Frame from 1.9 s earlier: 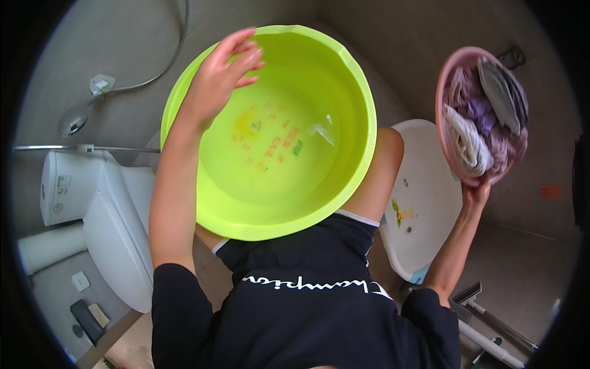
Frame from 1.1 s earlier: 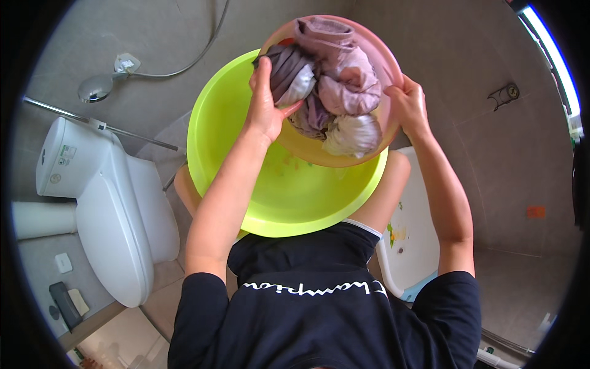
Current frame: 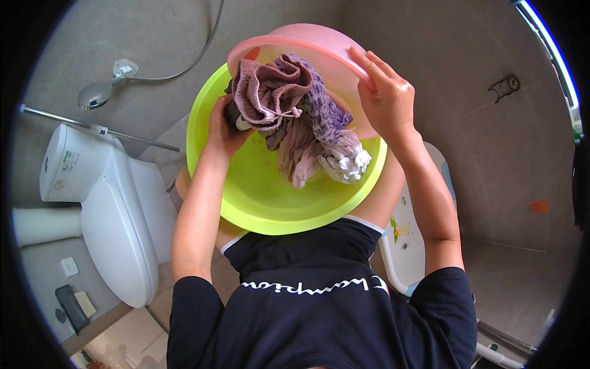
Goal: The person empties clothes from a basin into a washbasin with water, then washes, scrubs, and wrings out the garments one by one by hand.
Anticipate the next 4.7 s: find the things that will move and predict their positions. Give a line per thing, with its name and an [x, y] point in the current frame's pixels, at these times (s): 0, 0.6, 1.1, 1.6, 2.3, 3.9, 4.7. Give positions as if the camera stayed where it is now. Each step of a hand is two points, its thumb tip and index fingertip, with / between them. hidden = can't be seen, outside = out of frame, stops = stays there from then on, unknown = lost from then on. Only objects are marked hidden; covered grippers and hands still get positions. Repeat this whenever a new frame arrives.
pink plastic basin: [309, 72] [323, 75] [359, 49] [457, 149] [394, 215] [414, 201] [414, 201]
white garment: [345, 160] [343, 155] [343, 155] [343, 155] [343, 155] [299, 103] [319, 103]
small beige garment: hidden [313, 78] [316, 145] stops
purple patterned garment: [320, 101] [306, 113] [301, 135] [301, 135] [291, 122] [299, 174] [299, 174]
dusty pink garment: [277, 106] [310, 128] stops
dark grey garment: [236, 113] [243, 125] [239, 136] stops
left hand: [229, 92]/[245, 86] [235, 117]/[242, 103] [307, 118]/[293, 81] [306, 143]/[295, 104] [282, 107]/[261, 104] [296, 113]/[295, 95] [330, 111]/[320, 97]
right hand: [365, 73]/[353, 50] [388, 70]/[377, 46] [426, 75]/[426, 48] [455, 189]/[459, 188] [385, 232]/[381, 231] [304, 125]/[296, 110] [321, 90]/[306, 94]

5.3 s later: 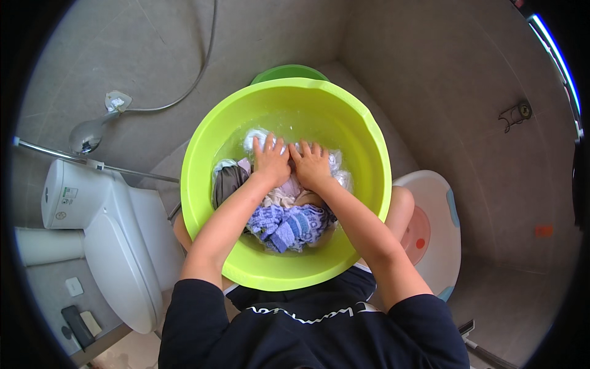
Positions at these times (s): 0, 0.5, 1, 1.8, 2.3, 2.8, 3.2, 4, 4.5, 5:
white garment: [286, 148] [302, 135] [289, 138] [315, 155] [295, 141] [304, 149] [296, 155] [297, 147] [291, 143] [304, 143]
left hand: [287, 163]/[286, 140] [311, 143]/[300, 126] [276, 127]/[267, 114] [293, 161]/[288, 133] [284, 139]/[280, 123] [303, 146]/[296, 129] [307, 122]/[292, 122] [298, 158]/[292, 127] [283, 160]/[284, 138] [315, 157]/[307, 143]
right hand: [295, 160]/[293, 138] [311, 127]/[300, 130] [308, 131]/[310, 127] [314, 143]/[313, 124] [317, 146]/[312, 131] [319, 130]/[308, 131] [303, 128]/[297, 134] [308, 127]/[305, 120] [303, 152]/[301, 138] [314, 118]/[296, 126]

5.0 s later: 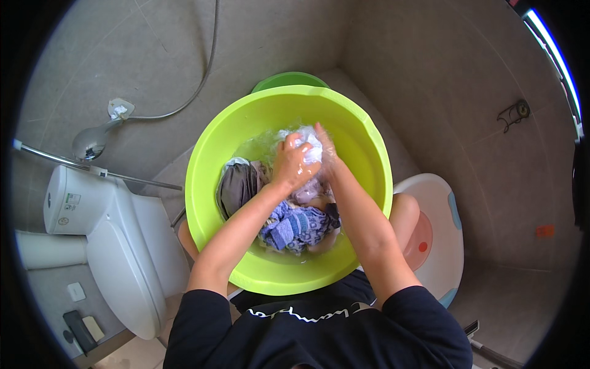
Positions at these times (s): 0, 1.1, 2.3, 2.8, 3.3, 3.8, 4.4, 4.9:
white garment: [306, 146] [298, 146] [288, 123] [285, 133] [292, 155] [290, 149] [290, 167] [302, 152]
left hand: [317, 159]/[309, 146] [295, 154]/[294, 130] [268, 118]/[282, 98] [254, 113]/[263, 112] [281, 129]/[284, 119] [264, 122]/[282, 121] [290, 143]/[307, 141] [266, 124]/[300, 125]
right hand: [315, 122]/[298, 129] [305, 119]/[304, 117] [326, 111]/[308, 124] [308, 116]/[298, 114] [319, 118]/[290, 136] [297, 127]/[300, 128] [285, 168]/[293, 162] [315, 129]/[319, 124]

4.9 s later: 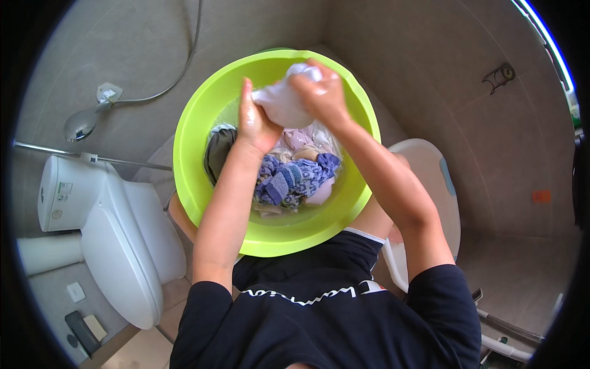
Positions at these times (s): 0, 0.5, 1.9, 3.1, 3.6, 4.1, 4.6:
white garment: [287, 100] [438, 164] hidden hidden hidden hidden hidden
small beige garment: [304, 154] [304, 154] [295, 119] [282, 94] [290, 108] [281, 103] [290, 99]
purple patterned garment: [292, 179] [300, 179] [265, 155] [276, 177] stops
left hand: [251, 78]/[283, 80] [304, 183]/[296, 155] [212, 113]/[223, 115] [289, 151]/[290, 141] [294, 103]/[283, 99] [275, 98]/[267, 100] [300, 88]/[291, 89]
right hand: [298, 75]/[301, 72] [449, 151]/[456, 153] [326, 134]/[319, 125] [288, 80]/[293, 69] [294, 95]/[286, 98] [290, 93]/[295, 89] [286, 85]/[275, 92]

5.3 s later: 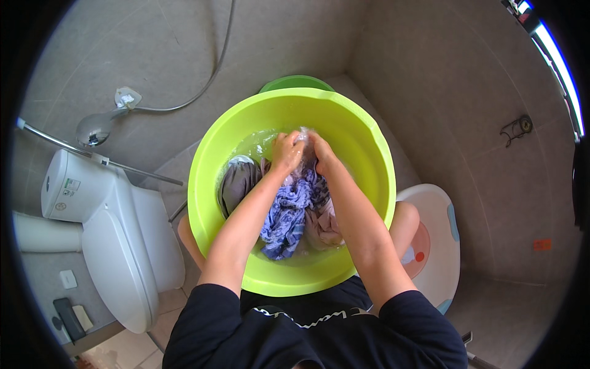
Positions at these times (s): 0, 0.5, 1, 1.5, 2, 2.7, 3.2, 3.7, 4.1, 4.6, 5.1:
small beige garment: [303, 143] [295, 137] [307, 130] [309, 138] [302, 157] [432, 242] hidden hidden hidden hidden [411, 251]
purple patterned garment: [288, 214] [288, 214] [288, 214] [288, 214] [288, 214] [289, 197] [290, 163] [281, 205] [294, 202] [266, 183] [307, 87]
dusty pink garment: [324, 225] [324, 225] [324, 225] [324, 225] [324, 225] [324, 225] [324, 225] [324, 225] [324, 225] [324, 225] [283, 220]
off-white garment: [349, 194] [349, 194] [349, 194] [349, 194] [349, 194] [349, 194] [349, 194] [336, 177] [339, 165] [315, 181] [326, 197]
left hand: [301, 140]/[300, 136] [280, 95]/[282, 103] [317, 125]/[313, 123] [310, 115]/[312, 121] [300, 119]/[303, 121] [285, 197]/[280, 183] [283, 97]/[293, 96] [287, 203]/[277, 189] [282, 237]/[285, 185] [251, 139]/[259, 127] [318, 11]/[343, 34]
right hand: [307, 133]/[300, 134] [307, 112]/[300, 112] [304, 114]/[294, 118] [301, 123]/[288, 130] [301, 123]/[286, 130] [450, 224]/[446, 226] [310, 173]/[322, 130] [338, 163]/[341, 158] [347, 152]/[352, 146] [302, 194]/[299, 180] [304, 233]/[294, 226]

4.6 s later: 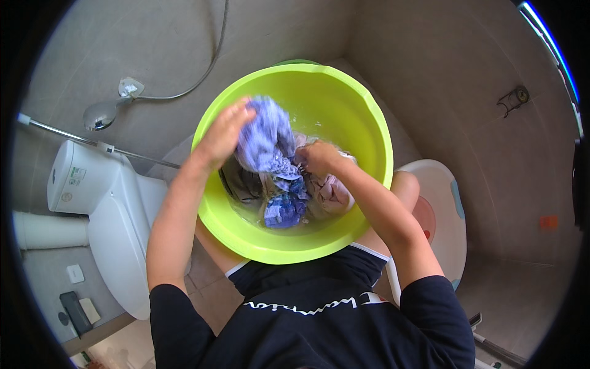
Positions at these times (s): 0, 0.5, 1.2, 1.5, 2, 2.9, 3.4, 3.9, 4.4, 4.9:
purple patterned garment: [271, 152] [315, 51] [306, 131] [311, 119] [307, 119] [308, 124] [311, 131] [312, 126] [316, 128] [327, 134]
dusty pink garment: [329, 192] [285, 186] [313, 188] stops
off-white garment: [318, 152] [330, 163] stops
left hand: [255, 107]/[263, 99] outside/[334, 7] [301, 149]/[302, 129] [300, 142]/[294, 123] [304, 128]/[298, 109] [296, 100]/[283, 99] [309, 124]/[301, 121] [306, 96]/[300, 95] [308, 130]/[305, 118] [329, 98]/[321, 105]
right hand: [307, 167]/[303, 155] [309, 205]/[300, 199] [317, 145]/[314, 132] [326, 97]/[328, 92] [318, 127]/[320, 110] [314, 108]/[315, 110] [318, 122]/[319, 113] [321, 111]/[317, 117] [319, 121]/[319, 112] [323, 102]/[314, 105]

